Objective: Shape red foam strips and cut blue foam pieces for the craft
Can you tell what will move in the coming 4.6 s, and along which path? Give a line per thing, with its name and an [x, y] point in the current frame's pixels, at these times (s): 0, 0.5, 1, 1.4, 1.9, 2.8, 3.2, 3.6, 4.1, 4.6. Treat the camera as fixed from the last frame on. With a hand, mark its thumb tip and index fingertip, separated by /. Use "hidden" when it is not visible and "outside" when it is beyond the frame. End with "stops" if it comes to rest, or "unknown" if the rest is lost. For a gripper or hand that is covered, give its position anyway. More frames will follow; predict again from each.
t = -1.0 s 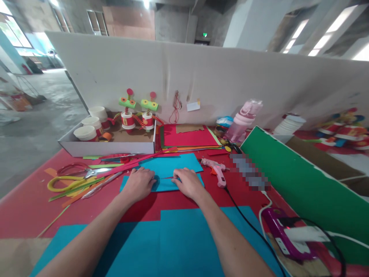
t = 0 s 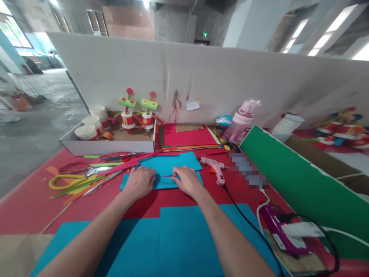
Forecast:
left hand: [154, 177]/[152, 180] [158, 180]/[168, 179] [159, 180]/[167, 179] [159, 180]/[167, 180] [158, 179]/[167, 178] [158, 181]/[167, 179] [158, 182]/[167, 179] [158, 181]/[167, 178] [171, 202]/[168, 180] [149, 211]/[147, 182]
right hand: [172, 179]/[174, 178] [172, 178]/[175, 177] [196, 177]/[195, 175] [197, 179]/[197, 178] [197, 175]/[197, 176] [161, 204]/[167, 178] [171, 199]/[175, 176] [175, 178]/[179, 164] [157, 173]/[162, 162] [150, 180]/[160, 163]

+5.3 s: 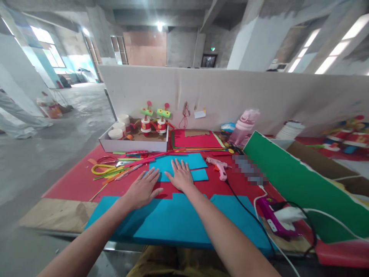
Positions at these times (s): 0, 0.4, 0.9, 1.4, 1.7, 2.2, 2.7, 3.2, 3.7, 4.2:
blue foam strip: [172, 176] [174, 176] [173, 177] [175, 175] [173, 177] [175, 175] [175, 176] [183, 180] stops
left hand: [162, 191]/[164, 175] [161, 198]/[163, 177] [150, 194]/[150, 176] [192, 194]/[190, 175] [157, 194]/[158, 175] [147, 197]/[149, 176] [146, 197]/[149, 176] [149, 179]/[152, 167] [120, 163]/[120, 166] [136, 154]/[142, 151]
right hand: [167, 171]/[173, 160] [166, 189]/[167, 174] [193, 183]/[196, 170] [195, 182]/[194, 170] [194, 182]/[194, 170] [148, 196]/[150, 181] [197, 189]/[195, 177] [168, 189]/[166, 176] unknown

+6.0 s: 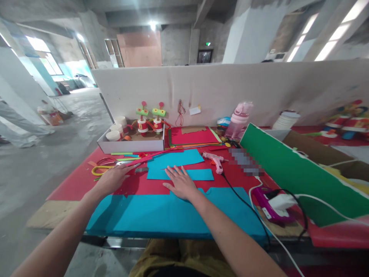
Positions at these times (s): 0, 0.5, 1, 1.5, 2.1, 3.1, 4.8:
left hand: [127, 173]/[136, 165] [127, 172]/[134, 167] [127, 172]/[134, 167] [127, 172]/[135, 167] [127, 172]/[135, 167] [128, 174]/[136, 167] [128, 180]/[142, 175]

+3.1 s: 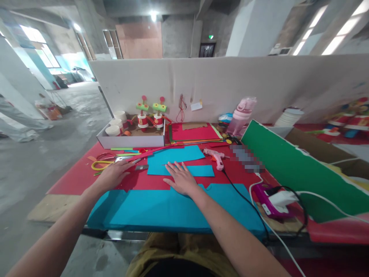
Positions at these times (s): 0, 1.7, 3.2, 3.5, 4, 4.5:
blue foam strip: [180, 171] [181, 168] [181, 168] [181, 167] [173, 167] [173, 167]
red utility knife: [129, 168] [132, 171] [144, 176] [144, 175] [136, 172] [139, 173]
left hand: [128, 170]/[136, 163] [128, 176]/[142, 170] [139, 182]/[152, 174] [139, 182]/[151, 176] [136, 176]/[145, 172] [139, 176]/[149, 173]
right hand: [164, 180]/[165, 166] [163, 170]/[154, 169] [168, 170]/[155, 168] [173, 167]/[166, 165] [169, 169]/[162, 166] [170, 169]/[162, 167]

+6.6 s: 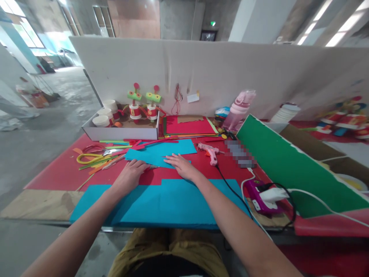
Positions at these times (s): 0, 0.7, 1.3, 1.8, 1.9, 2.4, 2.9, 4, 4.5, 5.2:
red utility knife: [142, 166] [151, 168] [155, 170] [160, 170] [161, 169] [166, 170] [169, 174] [135, 147] stops
left hand: [141, 171]/[150, 168] [149, 172]/[159, 169] [154, 174]/[163, 170] [158, 173]/[168, 169] [159, 173]/[168, 169] [164, 173]/[173, 170] [162, 175]/[172, 172] [158, 162]/[161, 162] [158, 163]/[162, 161] [161, 163]/[163, 160]
right hand: [174, 164]/[162, 162] [178, 165]/[163, 160] [184, 159]/[177, 157] [186, 166]/[183, 165] [186, 166]/[183, 165] [186, 165]/[183, 164] [187, 165]/[183, 164] [174, 151]/[172, 153] [177, 148]/[176, 151] [176, 145]/[174, 145]

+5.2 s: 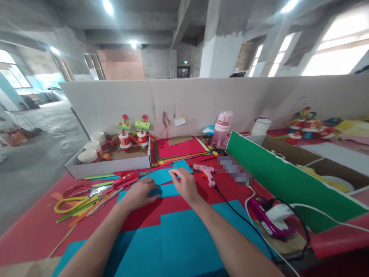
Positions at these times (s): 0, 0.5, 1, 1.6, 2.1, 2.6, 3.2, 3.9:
blue foam strip: [160, 192] [158, 192] [158, 193] [188, 171] [187, 162] [171, 167] [163, 202] [159, 200]
blue foam strip offcut: hidden hidden hidden [155, 192] [159, 181] [168, 176] [157, 176] [157, 176]
left hand: [158, 196]/[159, 191] [152, 198]/[158, 192] [154, 188]/[156, 189] [153, 196]/[157, 193] [153, 179]/[155, 179] [158, 164]/[161, 160] [145, 203]/[156, 195] [145, 201]/[144, 207]
right hand: [172, 173]/[169, 173] [164, 189]/[162, 187] [164, 191]/[161, 187] [197, 158]/[194, 158] [203, 157]/[198, 158] [191, 164]/[185, 159] [173, 199]/[168, 199] [172, 194]/[172, 197]

